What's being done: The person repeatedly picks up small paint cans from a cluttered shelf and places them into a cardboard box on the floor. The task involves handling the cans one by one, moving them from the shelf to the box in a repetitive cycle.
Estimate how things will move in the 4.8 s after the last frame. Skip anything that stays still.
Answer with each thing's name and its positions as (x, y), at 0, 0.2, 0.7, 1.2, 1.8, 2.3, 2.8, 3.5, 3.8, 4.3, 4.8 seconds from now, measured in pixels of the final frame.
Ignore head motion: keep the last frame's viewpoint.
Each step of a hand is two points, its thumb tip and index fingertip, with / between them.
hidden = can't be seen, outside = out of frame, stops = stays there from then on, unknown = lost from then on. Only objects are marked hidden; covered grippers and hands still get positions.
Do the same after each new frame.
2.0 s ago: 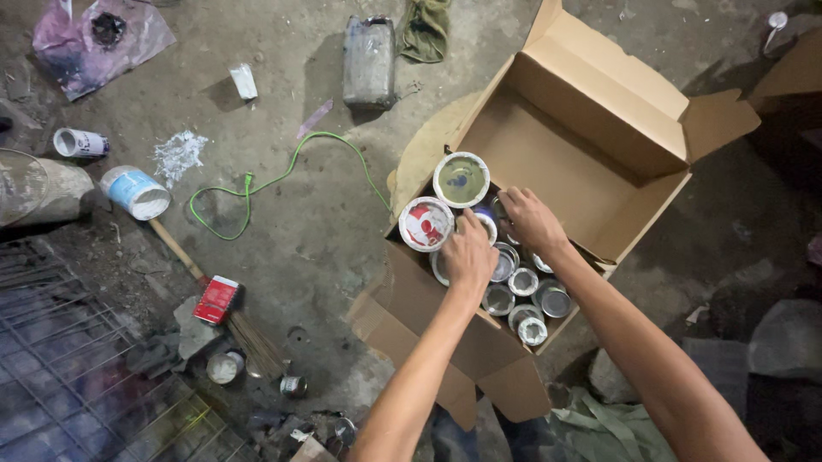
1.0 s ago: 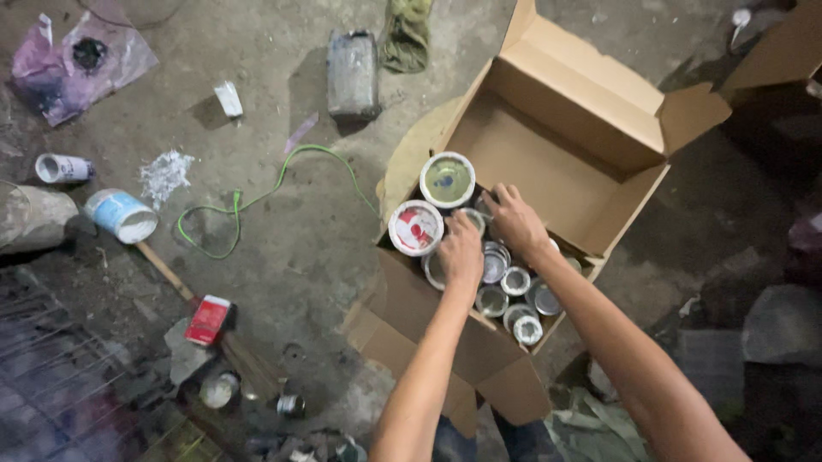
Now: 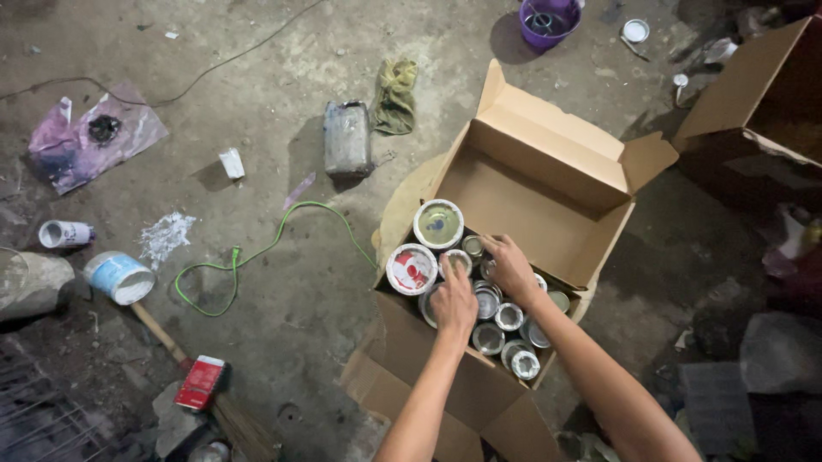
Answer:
left hand: (462, 289)/(453, 264) (468, 297)/(456, 276) (500, 322)/(489, 327) outside unknown
right hand: (487, 263)/(479, 237) (491, 261)/(487, 236) (556, 291)/(553, 291) outside unknown

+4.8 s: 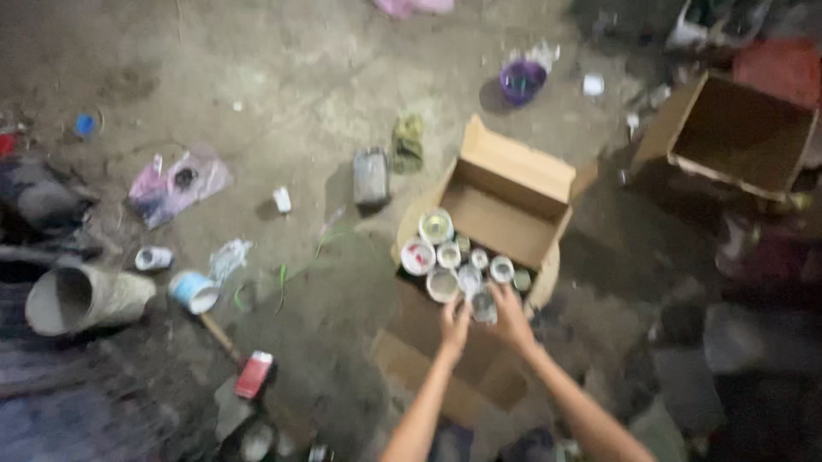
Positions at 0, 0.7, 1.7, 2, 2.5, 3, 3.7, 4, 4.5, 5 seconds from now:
small paint can with white rim and grey lid: (483, 305) (476, 313) (471, 314) (470, 315) (470, 315) (473, 315) (483, 312) stops
left hand: (468, 294)/(455, 283) (467, 321)/(463, 313) (465, 317)/(460, 310) (464, 320)/(462, 310) (462, 320)/(460, 314) (447, 312)/(448, 307) (376, 321)/(364, 316) (388, 272)/(384, 268) (406, 271)/(407, 260) (414, 280)/(417, 269)
right hand: (482, 317)/(488, 273) (473, 325)/(484, 299) (465, 320)/(467, 291) (465, 322)/(469, 289) (466, 325)/(471, 283) (470, 328)/(474, 283) (513, 334)/(540, 326) (536, 315)/(549, 314) (533, 307)/(537, 304) (542, 315)/(543, 314)

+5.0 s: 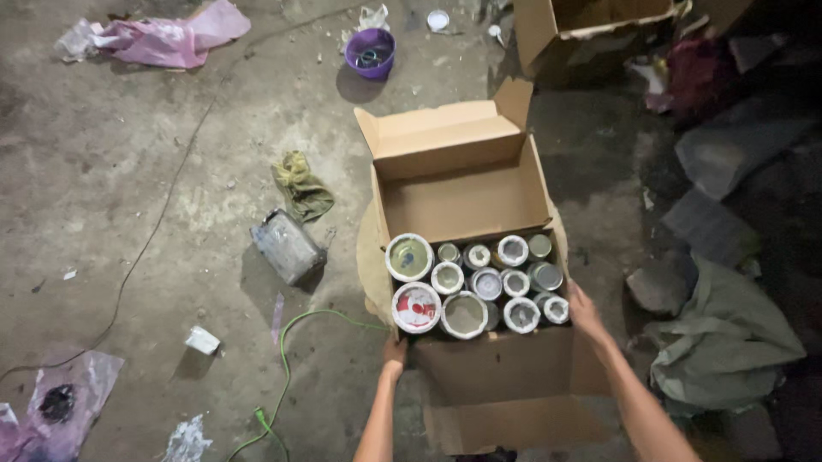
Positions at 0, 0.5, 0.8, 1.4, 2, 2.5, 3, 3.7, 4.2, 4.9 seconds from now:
left hand: (407, 331)/(401, 317) (449, 347)/(441, 334) (567, 337)/(550, 320) outside outside outside outside outside outside outside
right hand: (567, 277)/(562, 274) (589, 286)/(583, 278) (725, 344)/(700, 325) outside outside unknown

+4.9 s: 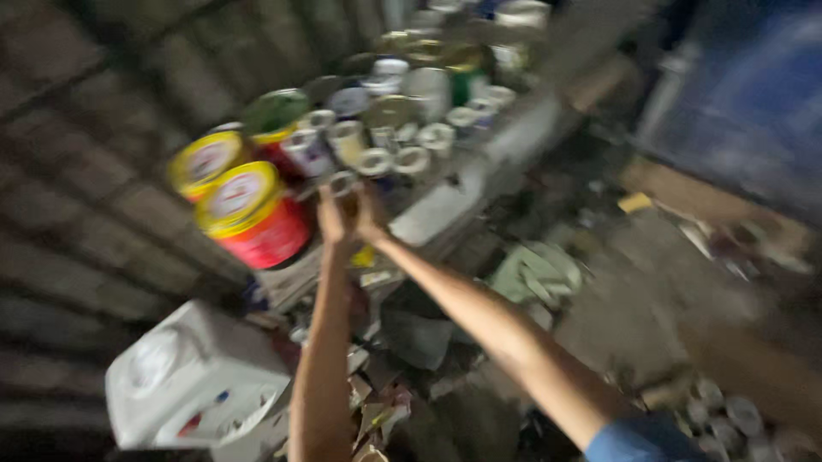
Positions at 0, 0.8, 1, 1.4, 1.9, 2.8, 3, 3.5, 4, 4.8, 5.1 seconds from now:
small yellow-orange paint can: (344, 193) (612, 284) (673, 334) outside outside outside outside outside outside outside outside
left hand: (326, 184)/(347, 180) (583, 265)/(574, 244) (639, 310)/(638, 287) (712, 459)/(719, 445) outside outside outside outside outside outside outside
right hand: (340, 201)/(342, 171) (594, 297)/(632, 278) (653, 350)/(708, 341) outside outside outside outside outside outside outside outside

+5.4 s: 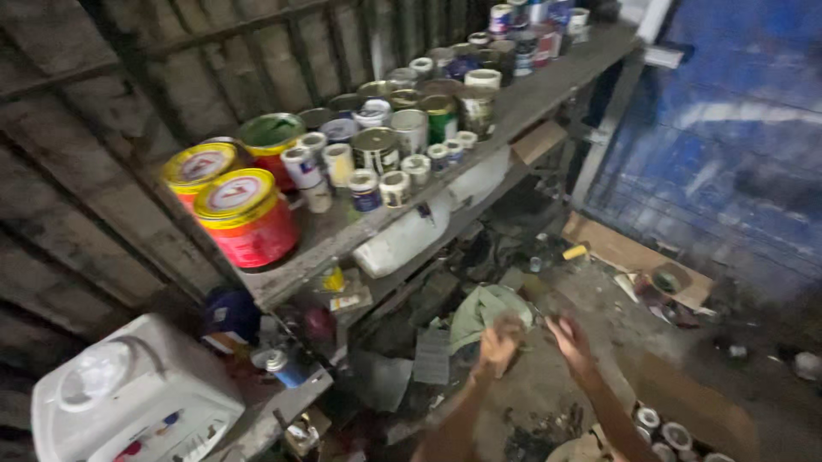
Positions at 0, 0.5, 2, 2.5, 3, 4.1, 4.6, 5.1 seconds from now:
small dark blue paint can with white rim: (363, 190) (350, 198) (400, 242) outside outside outside outside outside
left hand: (493, 350)/(501, 326) (348, 205)/(338, 195) (386, 247)/(389, 240) outside outside outside outside outside
right hand: (548, 324)/(548, 315) (364, 206)/(370, 180) (398, 263)/(417, 229) outside outside outside outside outside/(683, 450)

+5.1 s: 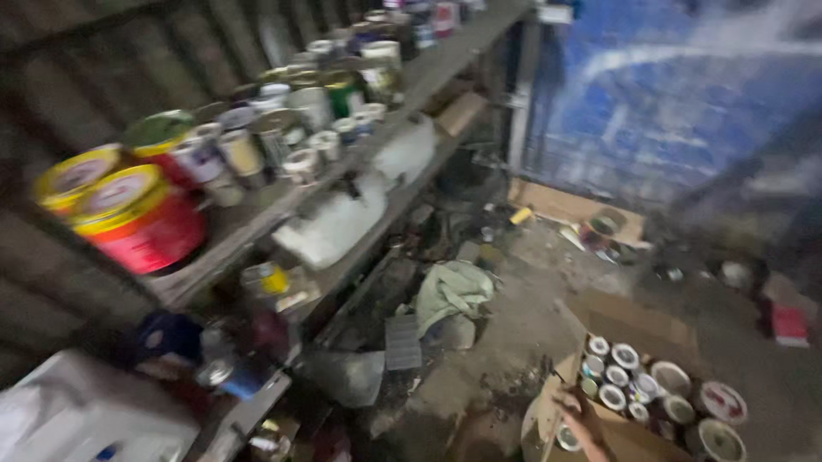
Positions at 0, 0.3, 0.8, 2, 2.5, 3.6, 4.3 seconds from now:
small white paint can with brownish lid: (302, 167) (302, 167) (329, 214) (624, 461) outside outside outside
left hand: (518, 441)/(515, 436) (390, 316)/(386, 305) (314, 225)/(312, 219) outside/(603, 451) outside outside/(623, 461) outside
right hand: (563, 396)/(564, 375) (440, 308)/(440, 291) (337, 227)/(347, 201) outside/(635, 452) outside outside outside

